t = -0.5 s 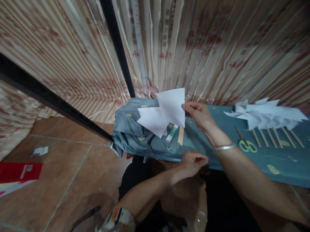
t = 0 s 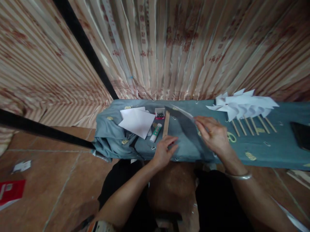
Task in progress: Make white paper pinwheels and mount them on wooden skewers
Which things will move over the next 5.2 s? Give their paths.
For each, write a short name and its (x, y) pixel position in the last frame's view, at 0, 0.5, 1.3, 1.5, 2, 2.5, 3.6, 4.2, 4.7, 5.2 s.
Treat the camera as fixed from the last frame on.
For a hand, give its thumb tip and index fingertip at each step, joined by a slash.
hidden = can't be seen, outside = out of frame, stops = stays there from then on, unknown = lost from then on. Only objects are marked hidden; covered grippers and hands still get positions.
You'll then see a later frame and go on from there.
white square paper sheet: (184, 114) (190, 137) (188, 135) (187, 135) (187, 135) (188, 135) stops
left hand: (177, 145)/(179, 139) (179, 147)/(184, 139) (189, 160)/(192, 145) (189, 160)/(190, 144) (189, 159)/(189, 144) (189, 159)/(189, 144) (187, 157)/(188, 143) (186, 156)/(188, 144) (186, 158)/(189, 143) (188, 157)/(188, 142)
right hand: (197, 124)/(192, 121) (202, 152)/(197, 150) (198, 135)/(196, 135) (197, 135)/(196, 135) (197, 134)/(197, 135) (195, 135)/(197, 129) (198, 142)/(200, 134) (213, 146)/(213, 137) (204, 140)/(203, 133) (202, 139)/(201, 136)

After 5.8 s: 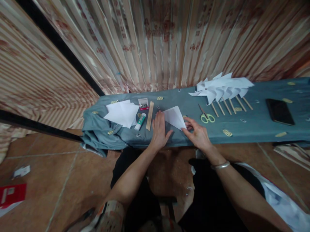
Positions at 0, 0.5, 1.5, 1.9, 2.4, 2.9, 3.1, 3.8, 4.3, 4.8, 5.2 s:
white square paper sheet: (175, 118) (171, 122) (176, 125) (175, 126) (174, 124) (171, 122) stops
left hand: (172, 130)/(163, 113) (166, 128)/(167, 114) (171, 132)/(174, 132) (168, 136)/(170, 136) (165, 129)/(165, 123) (175, 141)/(178, 129) (175, 141)/(176, 128) stops
right hand: (182, 128)/(182, 119) (179, 128)/(178, 116) (191, 130)/(183, 123) (188, 134)/(183, 132) (183, 127)/(182, 128) (181, 124)/(182, 124) (181, 123)/(181, 124) (180, 123)/(181, 124) (180, 123)/(181, 124) (177, 125)/(180, 118) (176, 128)/(180, 118)

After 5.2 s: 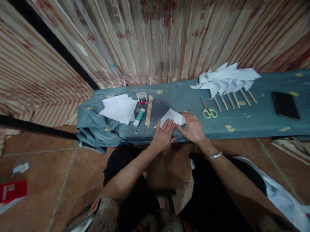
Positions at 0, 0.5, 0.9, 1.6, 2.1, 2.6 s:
left hand: (176, 138)/(175, 124) (175, 138)/(175, 125) (175, 138)/(175, 124) (161, 143)/(164, 128) (157, 143)/(159, 129) (156, 144)/(159, 130)
right hand: (177, 124)/(181, 113) (192, 123)/(195, 113) (184, 129)/(179, 124) (182, 132)/(175, 127) (191, 130)/(187, 126) (190, 121)/(189, 116)

